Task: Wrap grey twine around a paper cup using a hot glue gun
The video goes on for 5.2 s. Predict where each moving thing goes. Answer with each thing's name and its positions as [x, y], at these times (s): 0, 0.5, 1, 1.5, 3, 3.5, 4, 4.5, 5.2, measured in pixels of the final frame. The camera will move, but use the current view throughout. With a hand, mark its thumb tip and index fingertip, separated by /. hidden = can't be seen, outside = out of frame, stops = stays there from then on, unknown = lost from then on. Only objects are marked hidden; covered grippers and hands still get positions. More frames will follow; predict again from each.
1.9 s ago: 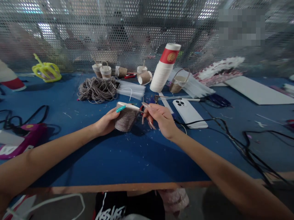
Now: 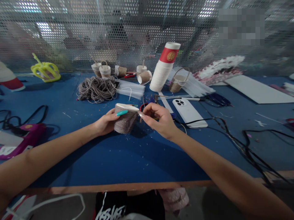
twine-wrapped paper cup: [125, 119] [126, 119] [126, 120] [126, 120] [127, 120] [128, 119] [124, 115] [122, 110] [120, 105]
grey twine strand: [139, 113] [139, 113] [139, 113] [138, 113] [139, 115] [139, 113] [139, 112] [137, 107] [132, 110]
left hand: [121, 115]/[133, 108] [121, 116]/[133, 108] [123, 116]/[134, 108] [123, 116]/[134, 108] [127, 119]/[134, 109] [123, 115]/[132, 111] [123, 117]/[131, 107] [113, 101]/[127, 104] [115, 100]/[123, 101]
right hand: [139, 115]/[144, 117] [137, 116]/[144, 117] [135, 117]/[144, 116] [135, 117]/[144, 117] [133, 118]/[144, 117] [138, 114]/[142, 116] [139, 114]/[143, 117] [143, 112]/[143, 117] [135, 124]/[135, 126]

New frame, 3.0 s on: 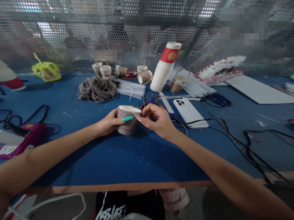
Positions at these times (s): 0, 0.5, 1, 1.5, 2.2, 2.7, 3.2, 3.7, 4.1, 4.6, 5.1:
twine-wrapped paper cup: [128, 120] [129, 119] [125, 115] [123, 110] [120, 105] [123, 108] stops
blue hot glue gun: [152, 101] [152, 101] [152, 101] [152, 101] [152, 101] [156, 110] [156, 107] [174, 89] [163, 102] [160, 106] [158, 107]
grey twine strand: [140, 115] [140, 112] [140, 112] [138, 107] [133, 110] [134, 136] stops
left hand: [128, 119]/[134, 109] [123, 115]/[132, 111] [124, 117]/[132, 107] [114, 101]/[128, 104] [116, 100]/[124, 101] [125, 115]/[126, 103] [126, 118]/[128, 103] [126, 110]/[127, 105] [129, 113]/[124, 102] [130, 116]/[125, 102] [130, 118]/[126, 102]
right hand: [134, 118]/[145, 117] [139, 114]/[143, 116] [140, 114]/[143, 117] [144, 112]/[144, 117] [136, 124]/[136, 126] [155, 118]/[157, 105] [157, 115]/[161, 111] [168, 95]/[165, 101] [147, 114]/[155, 117] [144, 115]/[153, 120] [145, 115]/[155, 121]

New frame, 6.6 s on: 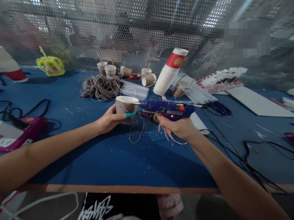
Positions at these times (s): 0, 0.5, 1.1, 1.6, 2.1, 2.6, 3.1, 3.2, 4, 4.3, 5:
left hand: [128, 116]/[130, 104] [124, 114]/[130, 106] [122, 113]/[130, 106] [126, 118]/[131, 107] [123, 115]/[131, 109] [126, 118]/[132, 107] [123, 116]/[131, 107] [123, 116]/[131, 107] [124, 119]/[131, 107] [122, 117]/[132, 105] [119, 114]/[132, 100]
right hand: [155, 116]/[167, 129] [156, 116]/[169, 129] [155, 117]/[166, 124] [156, 117]/[166, 124] [155, 116]/[167, 124] stops

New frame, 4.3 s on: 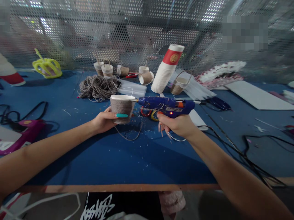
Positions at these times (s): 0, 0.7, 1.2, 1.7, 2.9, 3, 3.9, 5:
twine-wrapped paper cup: [122, 109] [121, 108] [120, 108] [119, 108] [122, 109] [122, 109] [120, 108] [117, 105]
blue hot glue gun: [169, 106] [170, 105] [170, 105] [171, 104] [169, 106] [169, 106] [171, 103] [151, 113]
grey twine strand: [129, 139] [129, 137] [130, 137] [130, 137] [129, 137] [129, 137] [130, 138] [119, 123]
left hand: [119, 116]/[129, 104] [115, 114]/[129, 99] [114, 113]/[129, 98] [113, 114]/[129, 98] [119, 115]/[128, 100] [119, 116]/[128, 100] [118, 114]/[127, 99] [123, 107]/[122, 104]
right hand: [155, 115]/[166, 122] [156, 115]/[165, 120] [157, 115]/[167, 120] [156, 115]/[167, 122] [154, 115]/[165, 123] [155, 115]/[165, 122] [158, 111]/[167, 117] [115, 128]/[118, 132]

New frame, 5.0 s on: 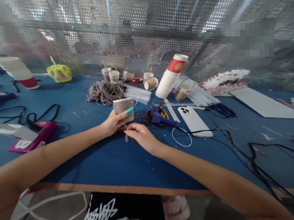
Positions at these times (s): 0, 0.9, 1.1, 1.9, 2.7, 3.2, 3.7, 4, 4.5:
twine-wrapped paper cup: [124, 110] [131, 114] [132, 114] [131, 113] [133, 113] [134, 116] stops
grey twine strand: [126, 126] [143, 107] [144, 105] [142, 114] [142, 116] [146, 116] [147, 117] stops
left hand: [130, 112]/[129, 108] [129, 112]/[132, 104] [132, 114]/[132, 106] [135, 116]/[132, 107] [134, 117]/[123, 98] [134, 119]/[125, 105] [133, 120]/[125, 106] stops
right hand: [122, 132]/[125, 136] [152, 100]/[150, 117] [155, 100]/[148, 111] [158, 101]/[152, 120] [156, 101]/[152, 119] [159, 99]/[155, 116] [156, 101]/[155, 117] stops

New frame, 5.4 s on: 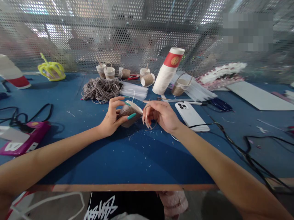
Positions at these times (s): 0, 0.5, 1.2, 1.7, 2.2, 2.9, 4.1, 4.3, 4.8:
left hand: [129, 116]/[125, 105] [128, 116]/[125, 105] [128, 115]/[122, 100] [127, 114]/[121, 100] [125, 111]/[117, 97] [123, 108]/[120, 98] [123, 114]/[126, 101] [123, 113]/[126, 102] [121, 111]/[130, 104]
right hand: [149, 101]/[148, 115] [146, 103]/[146, 116] [145, 105]/[146, 117] [144, 105]/[147, 120] [148, 108]/[147, 120] [148, 114]/[149, 125] stops

